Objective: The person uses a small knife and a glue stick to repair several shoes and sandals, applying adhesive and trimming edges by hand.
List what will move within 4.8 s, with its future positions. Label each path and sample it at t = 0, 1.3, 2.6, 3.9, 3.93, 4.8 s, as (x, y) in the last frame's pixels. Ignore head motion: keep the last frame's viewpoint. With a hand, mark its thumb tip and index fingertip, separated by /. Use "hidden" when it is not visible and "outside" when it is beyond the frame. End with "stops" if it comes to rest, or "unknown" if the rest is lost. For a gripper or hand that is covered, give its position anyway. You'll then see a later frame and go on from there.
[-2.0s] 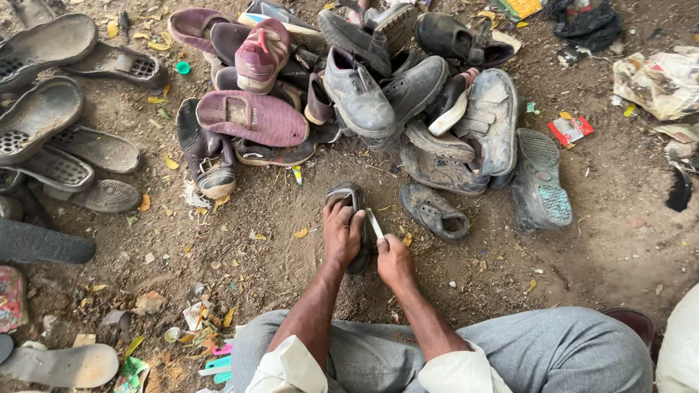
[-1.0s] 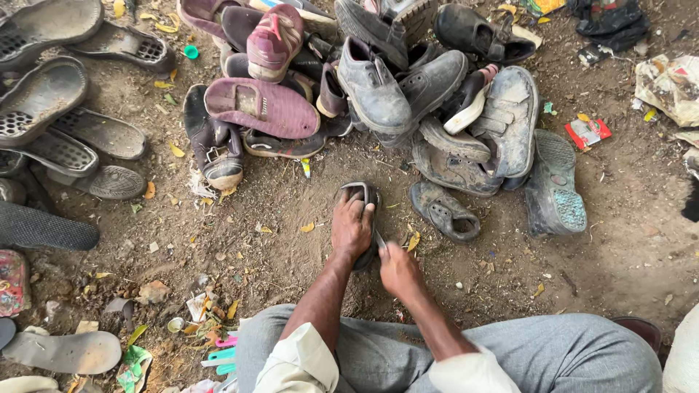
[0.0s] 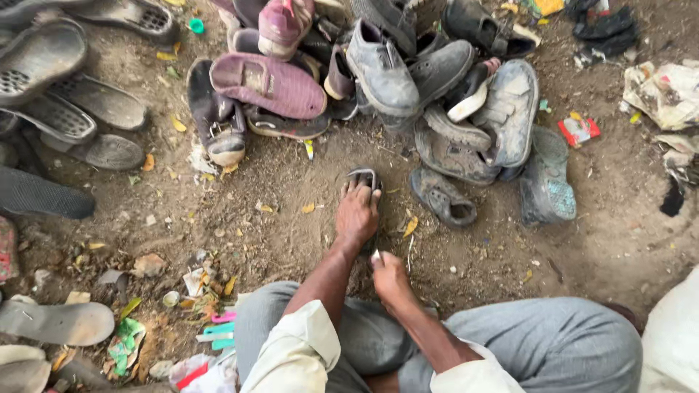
small knife with red handle: (379, 255) (385, 231) (392, 232) (384, 211) (384, 211) (373, 230)
small black child's shoe: (363, 207) (348, 216) (338, 196) (335, 211) stops
left hand: (376, 193)/(370, 198) (365, 228)/(351, 205) (367, 183)/(353, 188) (360, 197)/(350, 193) (361, 197)/(350, 193) (354, 184)/(347, 187)
right hand: (375, 259)/(376, 270) (388, 233)/(394, 237) (398, 237)/(404, 247) (389, 215)/(391, 225) (388, 214)/(391, 224) (376, 240)/(380, 250)

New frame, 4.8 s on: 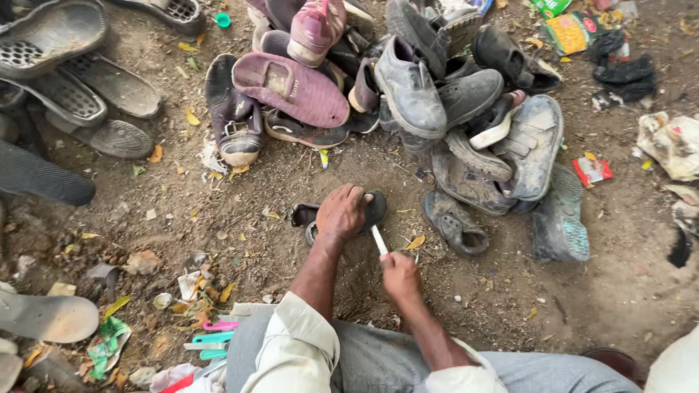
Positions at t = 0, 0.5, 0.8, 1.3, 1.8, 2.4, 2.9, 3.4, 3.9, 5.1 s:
small knife with red handle: (380, 242) (373, 235) (379, 232) (365, 240) (349, 265) (377, 252) (453, 263) (436, 263) (448, 264) (426, 276)
small black child's shoe: (345, 217) (347, 209) (344, 211) (345, 208) (345, 207) (261, 218) hidden hidden hidden hidden
small detached shoe sole: hidden hidden hidden hidden hidden (353, 212) (353, 212) (332, 196) hidden hidden
left hand: (369, 195)/(360, 197) (357, 180)/(350, 186) (380, 203)/(359, 173) (381, 197)/(364, 169) (382, 195)/(367, 158) (276, 187)/(262, 167) (244, 296)/(215, 303) (309, 210)/(305, 222) (408, 241)/(419, 220) (437, 269)/(436, 257)
right hand: (383, 253)/(385, 264) (380, 249)/(379, 261) (387, 242)/(389, 251) (372, 244)/(372, 255) (356, 270)/(357, 280) (389, 268)/(391, 277) (466, 280)/(469, 282) (451, 278)/(454, 286) (464, 283)/(462, 284) (452, 291)/(442, 286)

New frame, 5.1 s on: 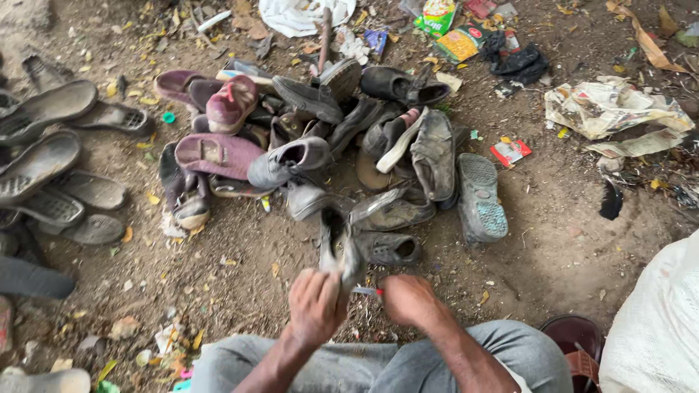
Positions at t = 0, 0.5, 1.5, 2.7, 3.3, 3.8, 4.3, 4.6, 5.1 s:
small knife with red handle: (368, 291) (380, 293) (329, 247) (338, 261) stops
dusty black strap shoe: (340, 249) (295, 242) (316, 234) (319, 230) (324, 225) (320, 225) (319, 230) stops
brown worn insole: hidden hidden hidden hidden hidden hidden (249, 253) (169, 288) (27, 388)
left hand: (344, 280)/(339, 270) (344, 247)/(335, 230) (317, 252)/(314, 255) (320, 245)/(317, 246) (305, 235)/(303, 234) (309, 227)/(301, 231) (292, 223)/(295, 228) (175, 288)/(173, 293) (304, 263)/(300, 251)
right hand: (393, 300)/(386, 298) (394, 299)/(398, 301) (330, 252)/(335, 250) (342, 268)/(347, 270) (353, 272)/(352, 267) (350, 273)/(354, 271) (358, 278)/(359, 273) (353, 280)/(356, 275) (351, 277)/(355, 279)

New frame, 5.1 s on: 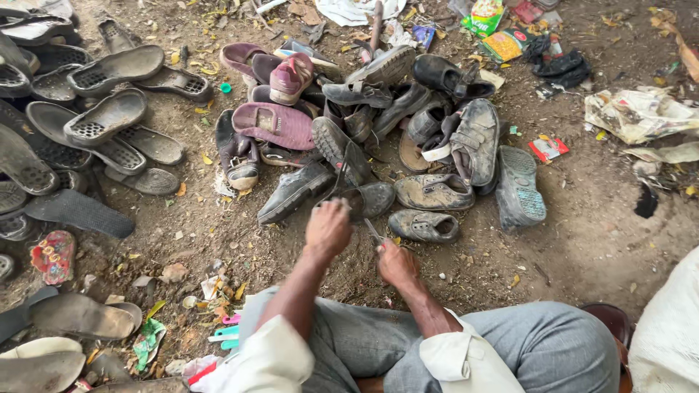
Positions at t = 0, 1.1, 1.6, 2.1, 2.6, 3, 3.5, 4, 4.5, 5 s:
small knife with red handle: (375, 234) (379, 217) (371, 234) (366, 232) (358, 231) (362, 232) (356, 231) (352, 231) (351, 232) (344, 226)
dusty black strap shoe: (358, 202) (361, 210) (351, 207) (347, 202) stops
left hand: (343, 227)/(338, 216) (364, 229)/(357, 224) (348, 226)/(344, 228) (350, 222)/(346, 222) (352, 214)/(349, 213) (339, 229)/(353, 204) (352, 229)/(345, 205) (342, 222)/(340, 212) (331, 228)/(341, 210) (331, 227)/(328, 214)
right hand: (381, 249)/(384, 252) (378, 237)/(376, 237) (376, 241)/(379, 241) (367, 233)/(367, 237) (364, 239)/(359, 243) (363, 238)/(359, 242) (358, 237)/(356, 242) (355, 237)/(356, 243) (355, 237)/(356, 244) (348, 233)/(347, 239)

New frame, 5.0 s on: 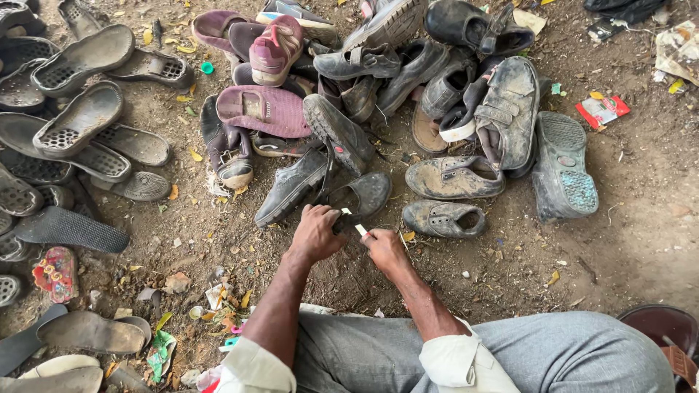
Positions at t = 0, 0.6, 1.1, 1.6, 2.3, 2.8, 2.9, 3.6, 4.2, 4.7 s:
small knife with red handle: (359, 228) (356, 220) (360, 228) (359, 232) (358, 230) (364, 235) (362, 234) (359, 237) (352, 232) (347, 219)
left hand: (342, 235)/(338, 220) (346, 227)/(348, 222) (350, 221)/(351, 215) (352, 221)/(350, 215) (349, 219)/(350, 214) (341, 231)/(342, 214) (342, 229)/(341, 215) (338, 230)/(335, 228) (343, 223)/(343, 217) (343, 221)/(343, 213)
right hand: (364, 236)/(364, 242) (363, 236)/(359, 244) (364, 238)/(358, 247) (359, 242)/(355, 252) (360, 241)/(362, 250) (365, 240)/(364, 250) (365, 241)/(362, 250) (367, 243)/(365, 246) (354, 240)/(357, 251) (350, 232)/(353, 242)

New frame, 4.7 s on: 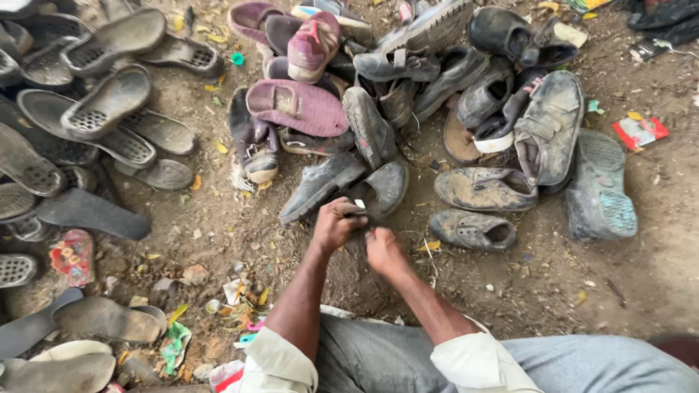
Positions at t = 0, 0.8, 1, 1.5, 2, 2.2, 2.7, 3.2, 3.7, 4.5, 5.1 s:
small knife with red handle: (365, 222) (368, 243) (365, 233) (371, 247) (376, 259) hidden hidden hidden hidden (418, 247) (412, 253)
dusty black strap shoe: (376, 196) (372, 195) (371, 193) (372, 194) (383, 194) (392, 201) (384, 206) (386, 205) (390, 203) (357, 248) (357, 246)
left hand: (364, 224)/(363, 216) (367, 218)/(362, 212) (368, 218)/(365, 213) (370, 218)/(368, 213) (382, 237)/(383, 233) (401, 246)/(397, 246) (419, 244)/(411, 235) (419, 237)/(411, 228) (418, 243)/(413, 232) (410, 246)/(405, 238) (408, 234)/(400, 232)
right hand: (367, 234)/(369, 245) (365, 252)/(364, 262) (365, 238)/(363, 246) (362, 251)/(359, 261) (372, 260)/(373, 265) (397, 259)/(394, 263) (420, 260)/(420, 268) (409, 277)/(408, 282) (407, 270)/(400, 281) (419, 250)/(423, 260) (410, 266)/(413, 276)

